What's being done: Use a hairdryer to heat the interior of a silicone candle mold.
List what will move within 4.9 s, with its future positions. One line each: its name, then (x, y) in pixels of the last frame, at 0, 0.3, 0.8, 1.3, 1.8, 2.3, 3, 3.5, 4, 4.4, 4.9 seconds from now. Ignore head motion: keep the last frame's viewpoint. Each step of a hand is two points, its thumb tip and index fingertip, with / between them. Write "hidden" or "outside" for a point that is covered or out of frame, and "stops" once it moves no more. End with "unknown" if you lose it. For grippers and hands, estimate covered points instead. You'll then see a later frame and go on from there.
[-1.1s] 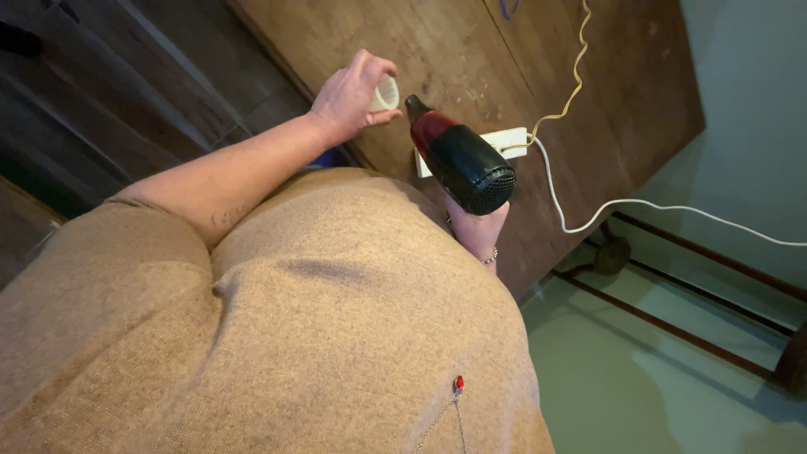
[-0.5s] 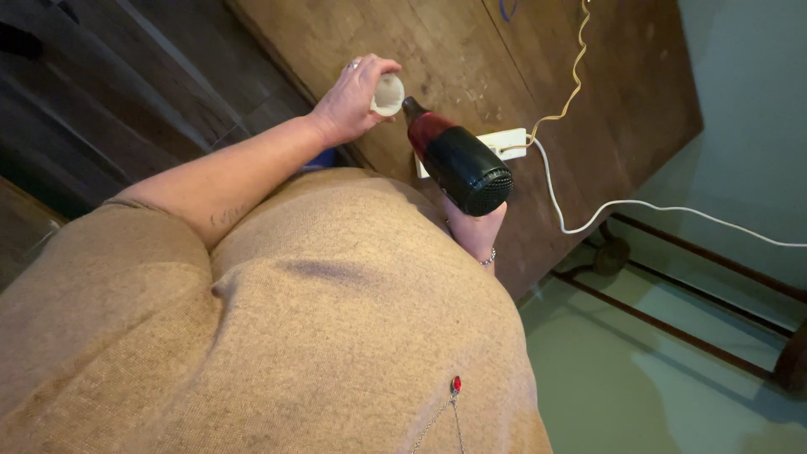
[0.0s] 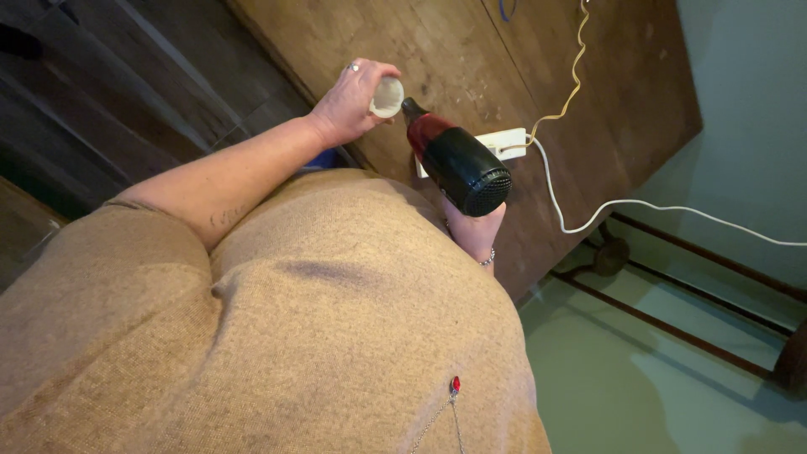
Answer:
black and red hairdryer: (456, 158) (457, 158) (455, 159) (457, 158) (450, 159) (451, 159) (503, 155) (522, 155) (537, 146) (537, 146) (545, 137)
left hand: (391, 118)/(394, 76) (392, 118)/(394, 73) (395, 121)/(399, 73) (384, 119)/(390, 62) (381, 124)/(384, 58) (374, 119)/(378, 50) (485, 198)/(486, 199) (496, 190)/(500, 198) (504, 178)/(505, 189) stops
right hand: (443, 193)/(458, 174) (443, 194)/(460, 173) (443, 193)/(459, 172) (444, 192)/(462, 169) (439, 191)/(451, 172) (444, 194)/(452, 181) (487, 195)/(513, 169) (499, 192)/(526, 168) (514, 187)/(515, 172) (515, 192)/(525, 166) (537, 180)/(533, 158)

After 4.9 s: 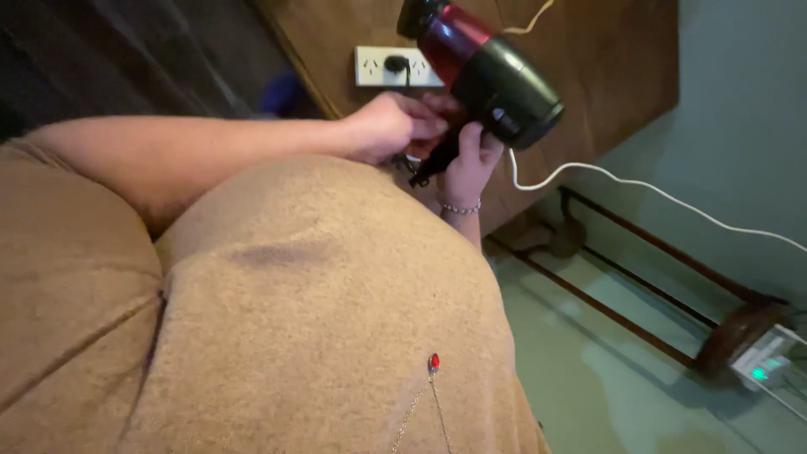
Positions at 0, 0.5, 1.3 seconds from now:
black and red hairdryer: (484, 76) (500, 77) (496, 95)
left hand: (442, 123)/(443, 133) (450, 137)/(451, 139) (446, 151)/(446, 153)
right hand: (468, 124)/(470, 101) (498, 128)/(464, 108) (483, 148)/(477, 125)

